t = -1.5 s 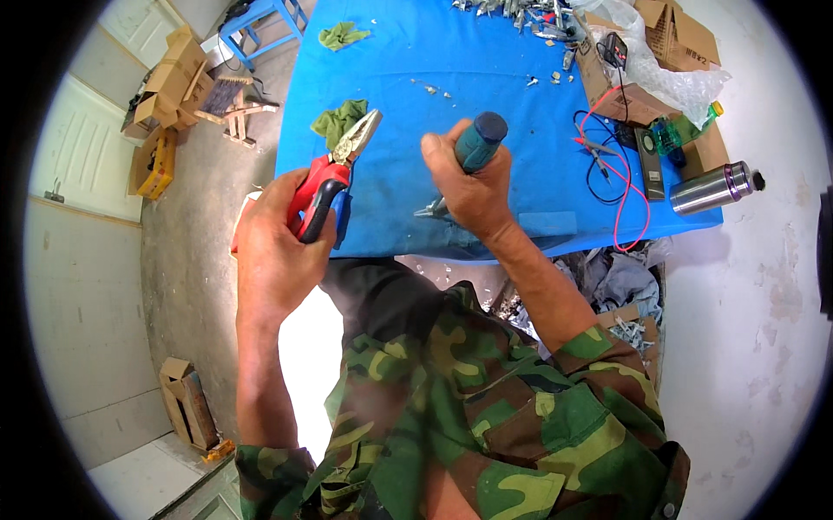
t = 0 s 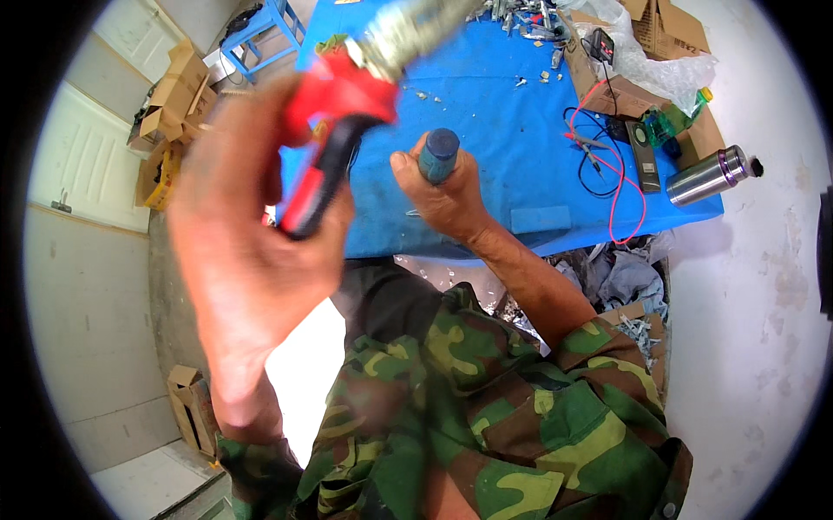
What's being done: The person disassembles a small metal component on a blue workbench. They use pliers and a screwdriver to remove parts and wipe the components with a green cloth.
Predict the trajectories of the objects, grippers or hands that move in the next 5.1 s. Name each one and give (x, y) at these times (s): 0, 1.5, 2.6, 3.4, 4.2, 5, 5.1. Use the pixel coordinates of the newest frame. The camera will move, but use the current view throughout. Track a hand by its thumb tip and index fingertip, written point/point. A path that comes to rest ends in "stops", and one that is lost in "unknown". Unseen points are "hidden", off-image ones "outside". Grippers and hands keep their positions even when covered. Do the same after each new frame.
red and black pliers: (346, 99) (327, 189) (321, 191) (321, 191) (321, 191) (314, 199) (309, 235)
green-handled screwdriver: (436, 165) (471, 172) (475, 162) stops
small silver metal motor component: (427, 208) (427, 208) (410, 261) (408, 277) (414, 266) (434, 253) (433, 252)
left hand: (319, 171)/(300, 93) (336, 205)/(310, 187) (397, 260)/(403, 257) (392, 271)/(399, 269) (320, 235)/(300, 220) (300, 240)/(311, 239) (309, 280)/(327, 263)
right hand: (391, 172)/(405, 171) (460, 175)/(458, 155) (412, 269)/(404, 247) (410, 283)/(400, 260) (407, 273)/(409, 254) (424, 256)/(425, 245) (421, 256)/(423, 245)

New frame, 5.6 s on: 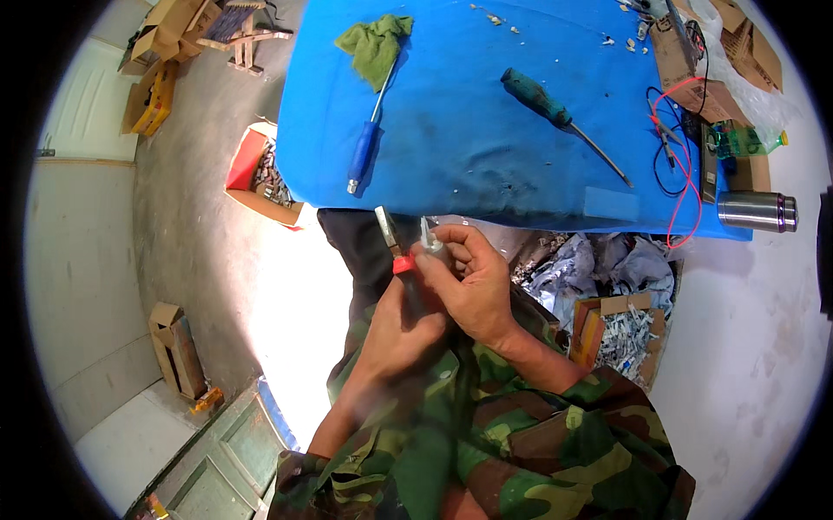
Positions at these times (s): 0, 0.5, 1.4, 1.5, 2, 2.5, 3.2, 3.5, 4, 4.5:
red and black pliers: (402, 264) (389, 294) (386, 299) (384, 299) (380, 303) (373, 303) (350, 300) (359, 305) (387, 310) (392, 305)
small silver metal motor component: (436, 252) (431, 253) (417, 263) (416, 265) (417, 265) (420, 269) (425, 263) (434, 262) (437, 277) (439, 292)
left hand: (439, 315)/(434, 271) (414, 321)/(406, 294) (393, 329)/(382, 286) (390, 327)/(381, 288) (384, 328)/(375, 294) (372, 328)/(365, 292) (360, 319)/(353, 294) (369, 321)/(359, 297) (395, 332)/(385, 298) (397, 326)/(393, 305)
right hand: (421, 257)/(430, 236) (420, 260)/(427, 233) (414, 271)/(412, 245) (412, 272)/(410, 248) (414, 278)/(409, 256) (416, 283)/(412, 263) (417, 271)/(413, 259) (432, 270)/(421, 253) (433, 289)/(428, 260) (439, 298)/(433, 263)

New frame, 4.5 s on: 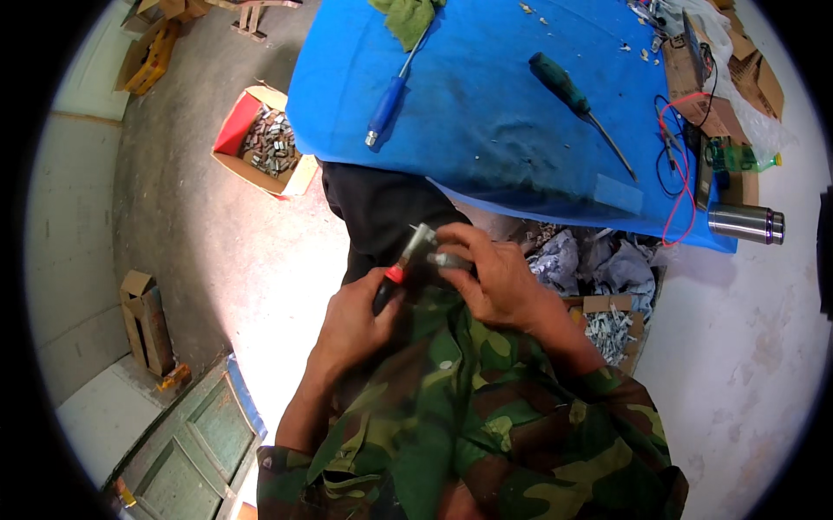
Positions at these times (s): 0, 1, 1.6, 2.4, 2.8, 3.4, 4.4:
red and black pliers: (394, 274) (387, 267) (397, 264) (332, 260) (345, 254) (337, 264) (242, 299)
small silver metal motor component: (449, 261) (504, 235) (501, 233) (486, 232) (461, 203) (462, 122) (432, 145)
left hand: (396, 298)/(393, 276) (394, 292)/(386, 258) (405, 287)/(400, 257) (344, 264)/(357, 268) (360, 263)/(368, 265) (347, 268)/(363, 270) (246, 302)/(261, 289)
right hand: (448, 268)/(446, 230) (504, 248)/(493, 221) (498, 251)/(489, 213) (488, 239)/(475, 217) (455, 218)/(449, 193) (451, 131)/(454, 112) (420, 147)/(424, 127)

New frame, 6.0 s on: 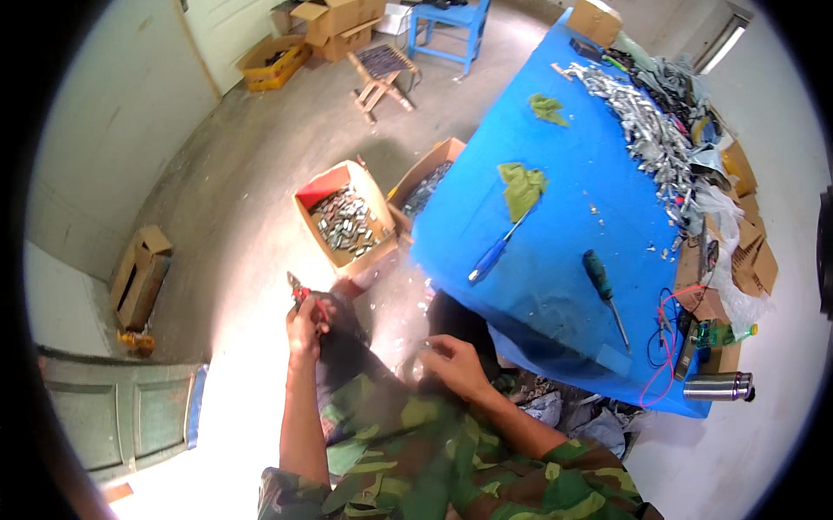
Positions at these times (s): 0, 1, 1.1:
right hand: (420, 354)/(422, 344) (457, 343)/(456, 328) (462, 343)/(462, 327)

